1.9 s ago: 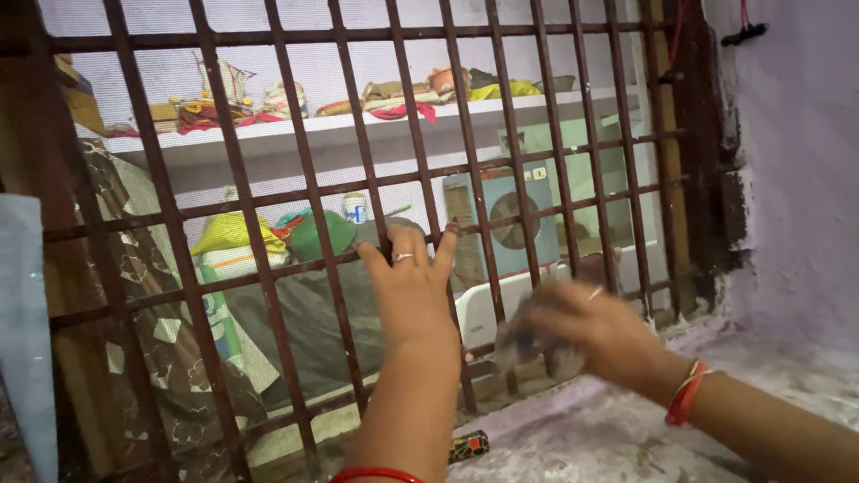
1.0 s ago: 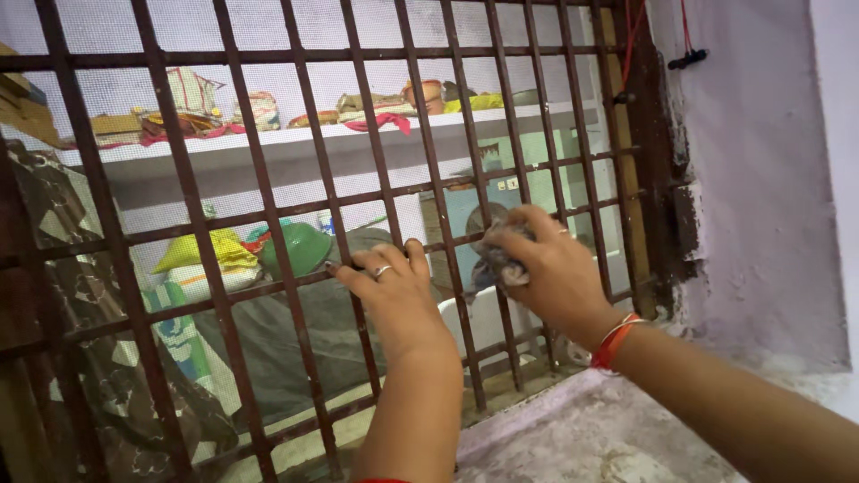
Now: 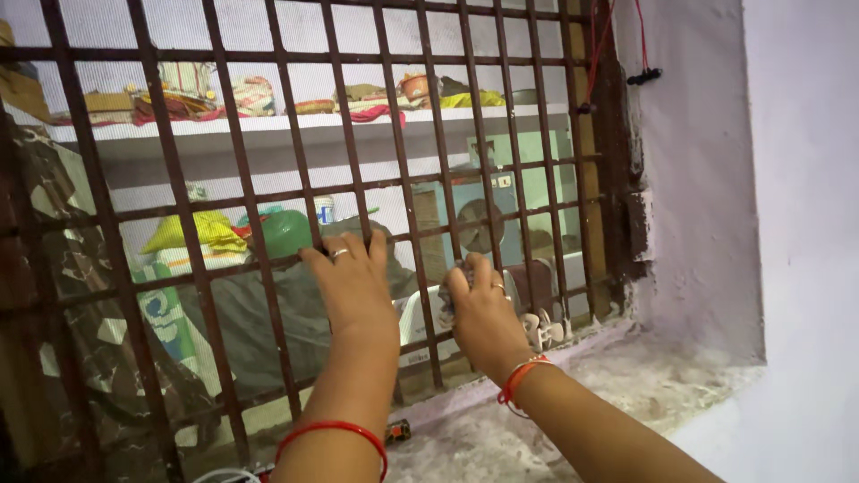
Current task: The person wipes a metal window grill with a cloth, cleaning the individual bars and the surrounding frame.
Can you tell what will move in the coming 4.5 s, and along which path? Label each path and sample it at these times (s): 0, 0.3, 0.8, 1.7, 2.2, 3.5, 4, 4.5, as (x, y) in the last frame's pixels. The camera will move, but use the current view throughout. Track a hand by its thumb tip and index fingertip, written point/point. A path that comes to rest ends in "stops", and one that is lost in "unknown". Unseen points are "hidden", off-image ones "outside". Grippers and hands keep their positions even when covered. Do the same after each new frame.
crumpled grey-blue cloth: (454, 291) (455, 290) (470, 344) (485, 248) (493, 279) (491, 292) (512, 234) (523, 297)
right hand: (464, 305)/(453, 282) (467, 314)/(453, 281) (498, 374)/(462, 340) (492, 262)/(485, 229) (509, 292)/(488, 253) (501, 333)/(492, 285) (531, 253)/(521, 220) (531, 308)/(525, 279)

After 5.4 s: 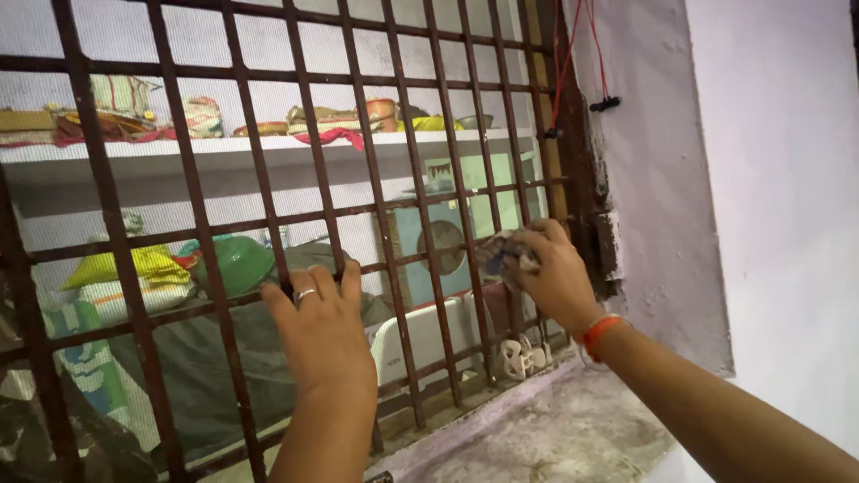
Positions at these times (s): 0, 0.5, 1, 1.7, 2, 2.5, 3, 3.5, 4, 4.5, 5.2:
crumpled grey-blue cloth: (507, 255) (531, 290) (531, 278) (537, 264) (544, 308) (550, 243) (565, 259) (565, 293) (565, 313) (565, 315) (560, 326)
left hand: (342, 323)/(344, 256) (343, 331)/(345, 261) (340, 337)/(342, 263) (334, 330)/(339, 260) (335, 331)/(336, 259) (331, 343)/(334, 266) (334, 342)/(333, 262) (331, 324)/(336, 256) (327, 326)/(332, 258) (319, 334)/(334, 264) (315, 331)/(330, 261)
right hand: (505, 264)/(508, 235) (539, 299)/(531, 272) (545, 299)/(533, 280) (524, 276)/(535, 266) (536, 321)/(548, 305) (556, 251)/(558, 231) (572, 274)/(574, 249) (556, 309)/(568, 286) (564, 327)/(570, 303) (566, 331)/(569, 304) (565, 340)/(563, 311)

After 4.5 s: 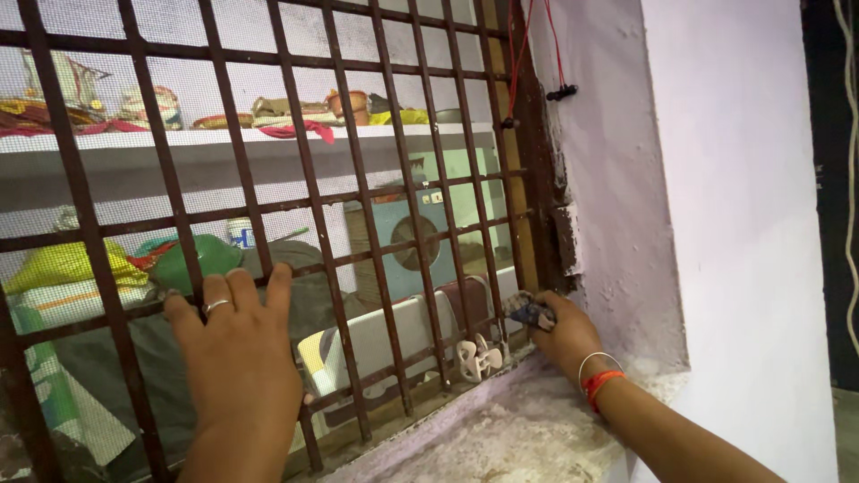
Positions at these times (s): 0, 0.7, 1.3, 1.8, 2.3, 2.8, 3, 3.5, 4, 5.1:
crumpled grey-blue cloth: (529, 313) (524, 324) (513, 329) (516, 314) (516, 321) (534, 303) (544, 309) (539, 311) (513, 318) (473, 337)
left hand: (259, 345)/(275, 268) (253, 342)/(271, 265) (254, 340)/(269, 264) (259, 343)/(274, 265) (260, 344)/(273, 267) (258, 337)/(270, 266) (259, 333)/(275, 263) (265, 339)/(274, 263) (257, 344)/(271, 267) (277, 337)/(280, 266)
right hand: (530, 328)/(533, 301) (528, 338)/(527, 308) (512, 349)/(505, 318) (533, 321)/(518, 297) (527, 331)/(516, 308) (551, 310)/(549, 284) (551, 317)/(548, 298) (542, 318)/(543, 293) (514, 334)/(508, 304) (483, 353)/(459, 335)

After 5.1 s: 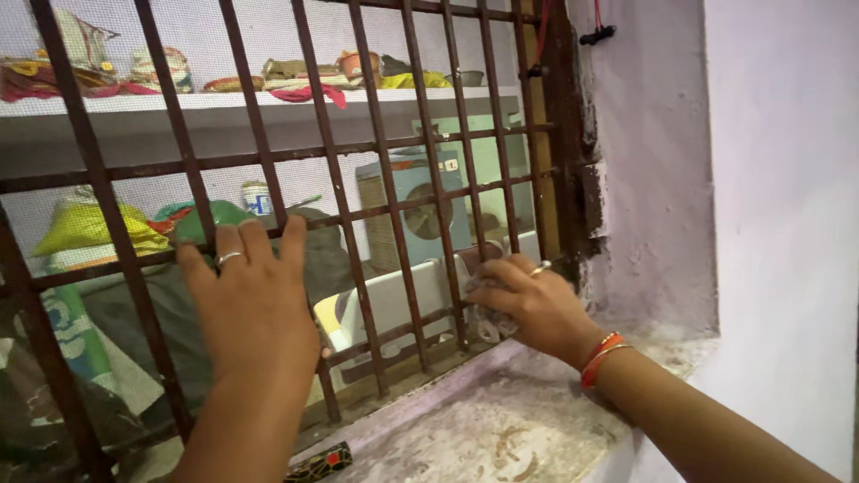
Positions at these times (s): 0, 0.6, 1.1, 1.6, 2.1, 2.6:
crumpled grey-blue cloth: (487, 295) (476, 276) (455, 314) (442, 310) (402, 350) (403, 375)
left hand: (287, 289)/(288, 217) (295, 308)/(293, 214) (290, 294)/(299, 212) (292, 300)/(297, 212) (295, 294)/(298, 211) (292, 313)/(298, 216)
right hand: (497, 312)/(473, 293) (481, 302)/(472, 288) (458, 324)/(441, 299) (441, 323)/(426, 293) (415, 346)/(396, 334) (418, 378)/(399, 358)

